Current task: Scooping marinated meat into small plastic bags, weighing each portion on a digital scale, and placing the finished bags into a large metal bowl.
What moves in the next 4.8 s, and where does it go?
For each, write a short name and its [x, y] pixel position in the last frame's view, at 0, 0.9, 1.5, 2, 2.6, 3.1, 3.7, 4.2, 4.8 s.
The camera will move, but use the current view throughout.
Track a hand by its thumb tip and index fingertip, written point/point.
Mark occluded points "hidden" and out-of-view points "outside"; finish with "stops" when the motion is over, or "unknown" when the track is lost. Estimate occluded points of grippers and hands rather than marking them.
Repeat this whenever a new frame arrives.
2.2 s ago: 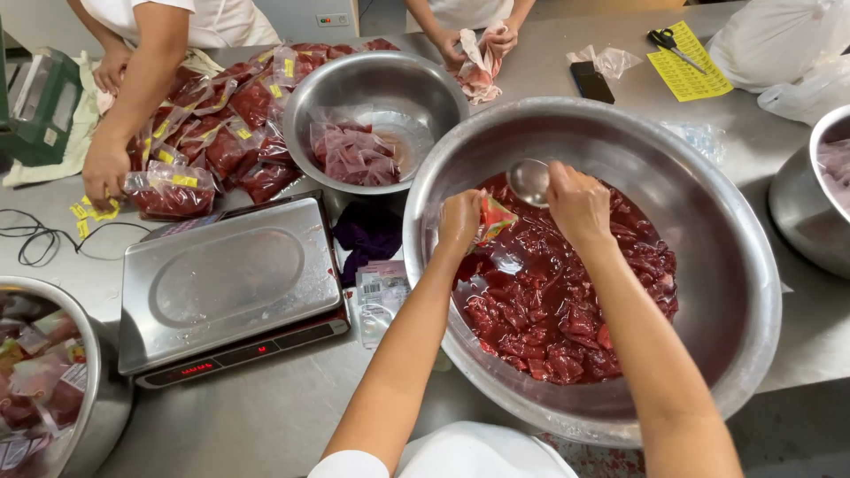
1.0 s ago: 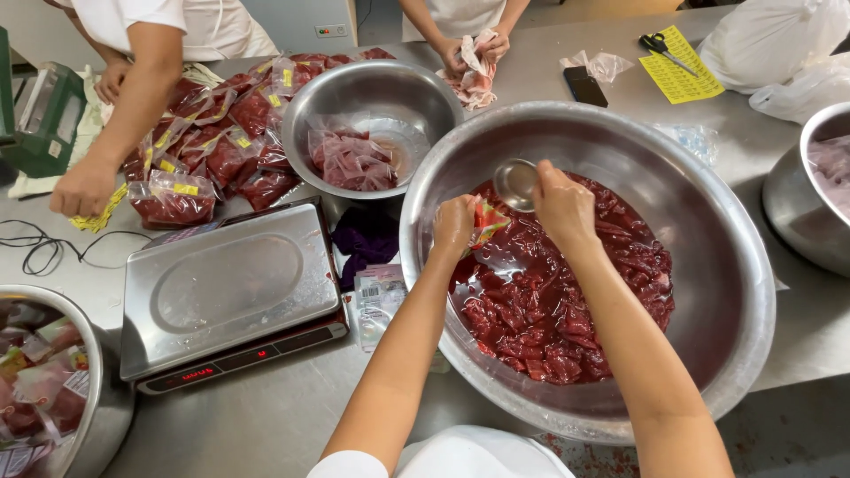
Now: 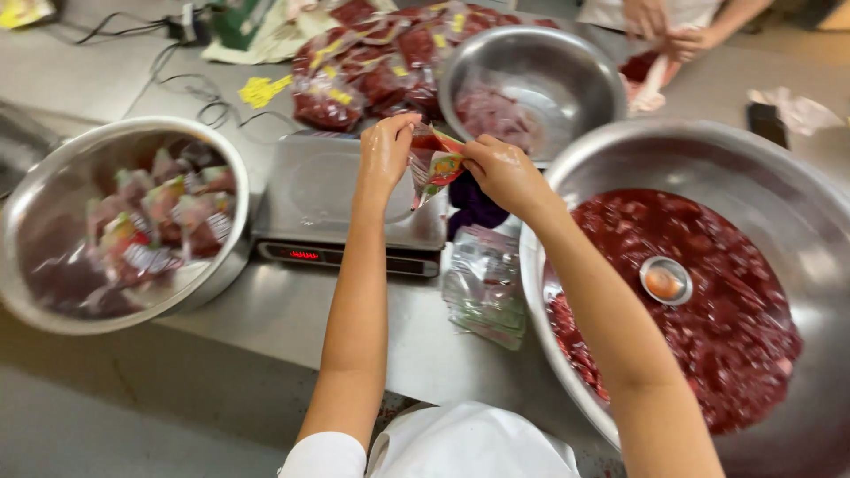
printed plastic meat bag: [433, 165] [383, 195] [379, 195] [385, 193] [573, 99] [576, 98] [415, 93] [165, 237] [186, 230]
left hand: [408, 125]/[418, 121] [352, 166]/[354, 174] [347, 168]/[351, 171] [339, 165]/[340, 157] [294, 203]/[303, 197] [296, 198]/[303, 193] [245, 291]/[248, 280] [137, 422]/[143, 407] [134, 386]/[141, 372]
right hand: [466, 162]/[467, 163] [395, 193]/[407, 154] [373, 200]/[382, 151] [394, 177]/[396, 175] [586, 91]/[594, 102] [586, 88]/[594, 98] [423, 70]/[423, 63] [151, 226]/[142, 227] [165, 200]/[149, 196]

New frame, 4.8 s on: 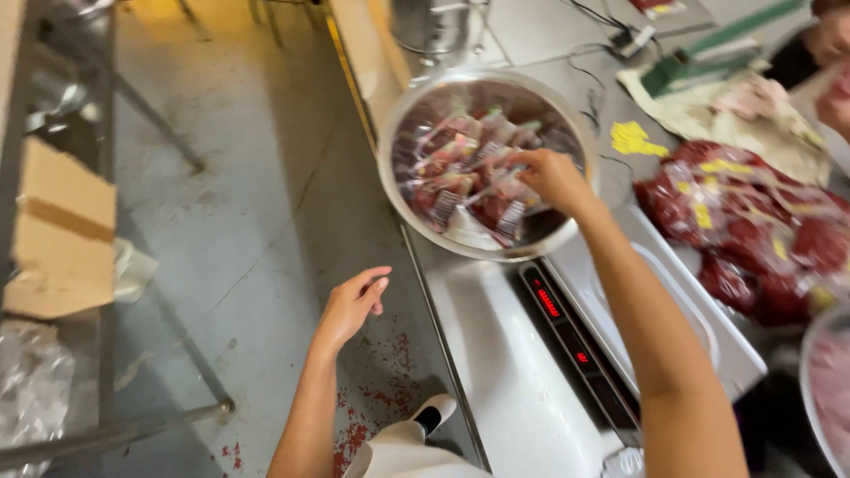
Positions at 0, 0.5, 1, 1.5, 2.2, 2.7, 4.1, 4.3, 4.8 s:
printed plastic meat bag: [502, 207] [443, 201] stops
left hand: [384, 283]/[391, 275] [632, 462]/[647, 458] outside outside outside outside outside outside outside
right hand: [520, 178]/[513, 164] outside outside outside outside outside outside/[744, 474] outside outside

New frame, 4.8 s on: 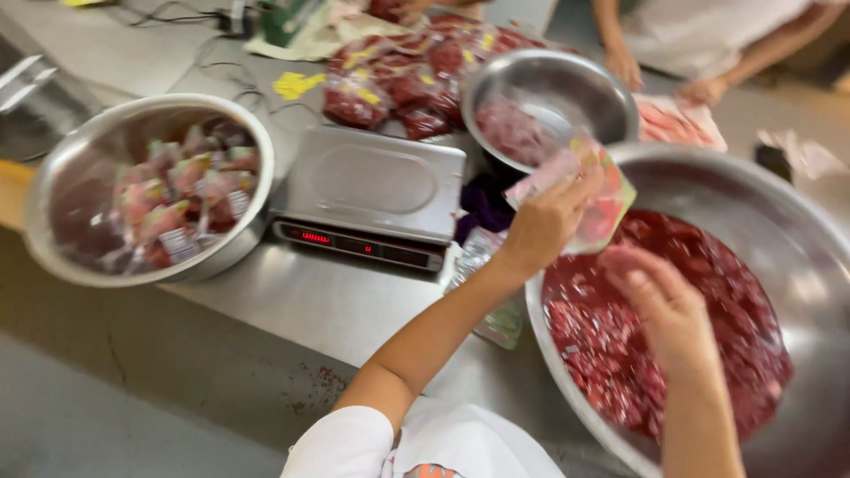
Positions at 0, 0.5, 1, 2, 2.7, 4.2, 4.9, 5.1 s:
small round metal cup: [654, 294] [660, 294] [703, 299] [741, 315] stops
printed plastic meat bag: [578, 195] [623, 219] [614, 211] [618, 243] [611, 259] [602, 266] [605, 264] [612, 253]
left hand: [586, 204]/[606, 175] [621, 218]/[637, 201] [613, 213]/[630, 195] [622, 237]/[631, 226] [619, 249]/[620, 248] [607, 236]/[607, 239] [607, 231]/[608, 233] [612, 219]/[615, 219]
right hand: [631, 273]/[624, 246] [679, 308]/[680, 300] [720, 311]/[732, 308] [673, 338]/[661, 321] [680, 257]/[673, 233] [664, 300]/[662, 286] [631, 340]/[630, 330] [591, 299]/[593, 290]

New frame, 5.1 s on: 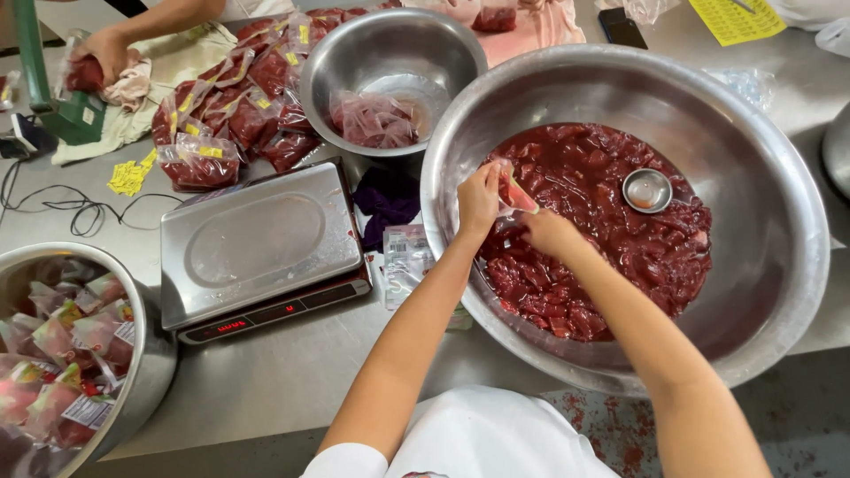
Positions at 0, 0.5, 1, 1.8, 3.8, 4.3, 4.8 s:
printed plastic meat bag: [513, 194] [511, 199] [513, 196] [508, 193] [262, 242] [266, 234] [266, 234]
left hand: [497, 164]/[502, 161] [495, 168]/[499, 167] [498, 169]/[502, 168] [491, 165]/[495, 163] [287, 214]/[262, 198] [374, 166]/[367, 140] [513, 168]/[514, 157]
right hand: [522, 238]/[521, 228] [537, 234]/[534, 227] [584, 219]/[586, 211] [506, 242]/[504, 230] unknown

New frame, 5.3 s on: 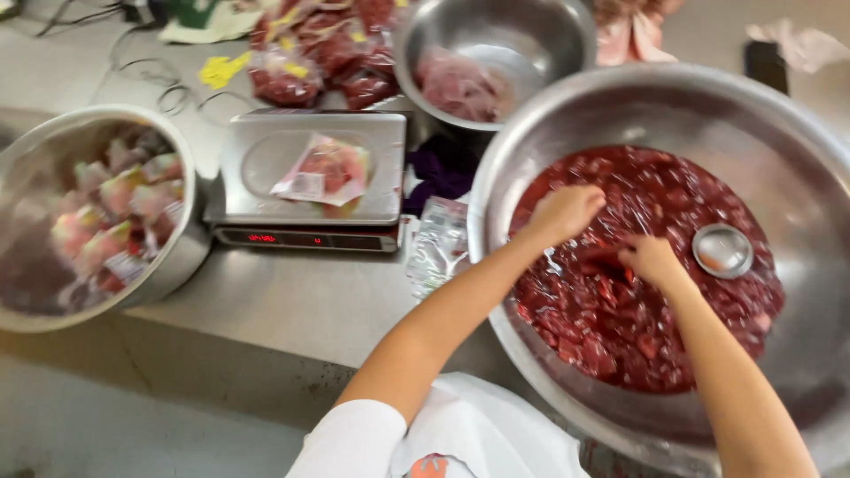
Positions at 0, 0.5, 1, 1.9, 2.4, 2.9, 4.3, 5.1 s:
printed plastic meat bag: [325, 173] [325, 173] [325, 173] [325, 173] [325, 173] [325, 173] [468, 121] [396, 126]
chunk of red marinated meat: [627, 259] [621, 226] [598, 252] [610, 238] [590, 231] [622, 270] [615, 188] hidden
left hand: [608, 199]/[609, 195] [605, 239]/[610, 229] [593, 233]/[596, 239] [605, 237]/[595, 244] [588, 219]/[595, 221] [575, 215]/[578, 212] [459, 93]/[475, 80] [395, 110]/[401, 116]
right hand: [618, 254]/[620, 247] [632, 229]/[620, 218] [599, 234]/[595, 228] [615, 220]/[597, 228] [580, 237]/[579, 228] [613, 257]/[615, 256] [632, 206]/[629, 182] unknown

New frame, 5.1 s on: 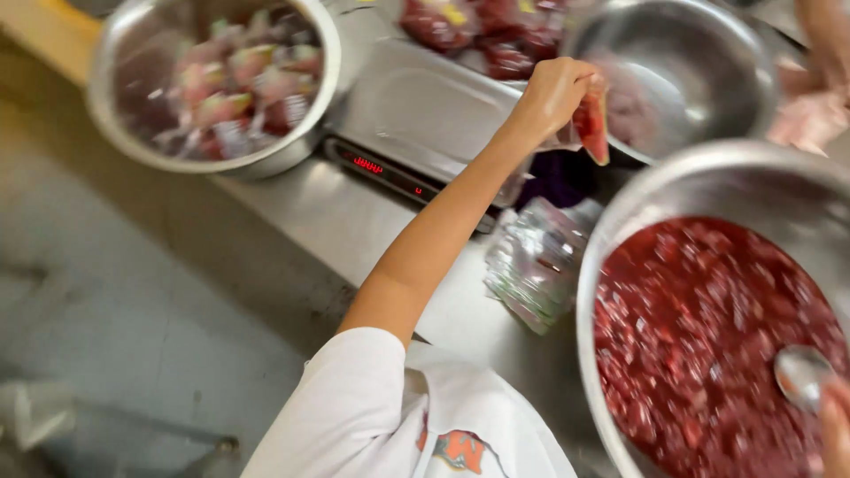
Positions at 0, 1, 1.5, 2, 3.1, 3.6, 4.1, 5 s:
printed plastic meat bag: [587, 117] [450, 118] [446, 116] [464, 129] stops
strip of red marinated meat: hidden hidden hidden hidden [488, 135] [532, 119] [678, 297] [701, 330]
left hand: [586, 100]/[590, 109] [484, 111]/[487, 93] [482, 115]/[478, 105] [465, 94]/[466, 84] [369, 90]/[378, 89] [476, 124]/[482, 90] [656, 302]/[651, 302] [676, 310]/[671, 324]

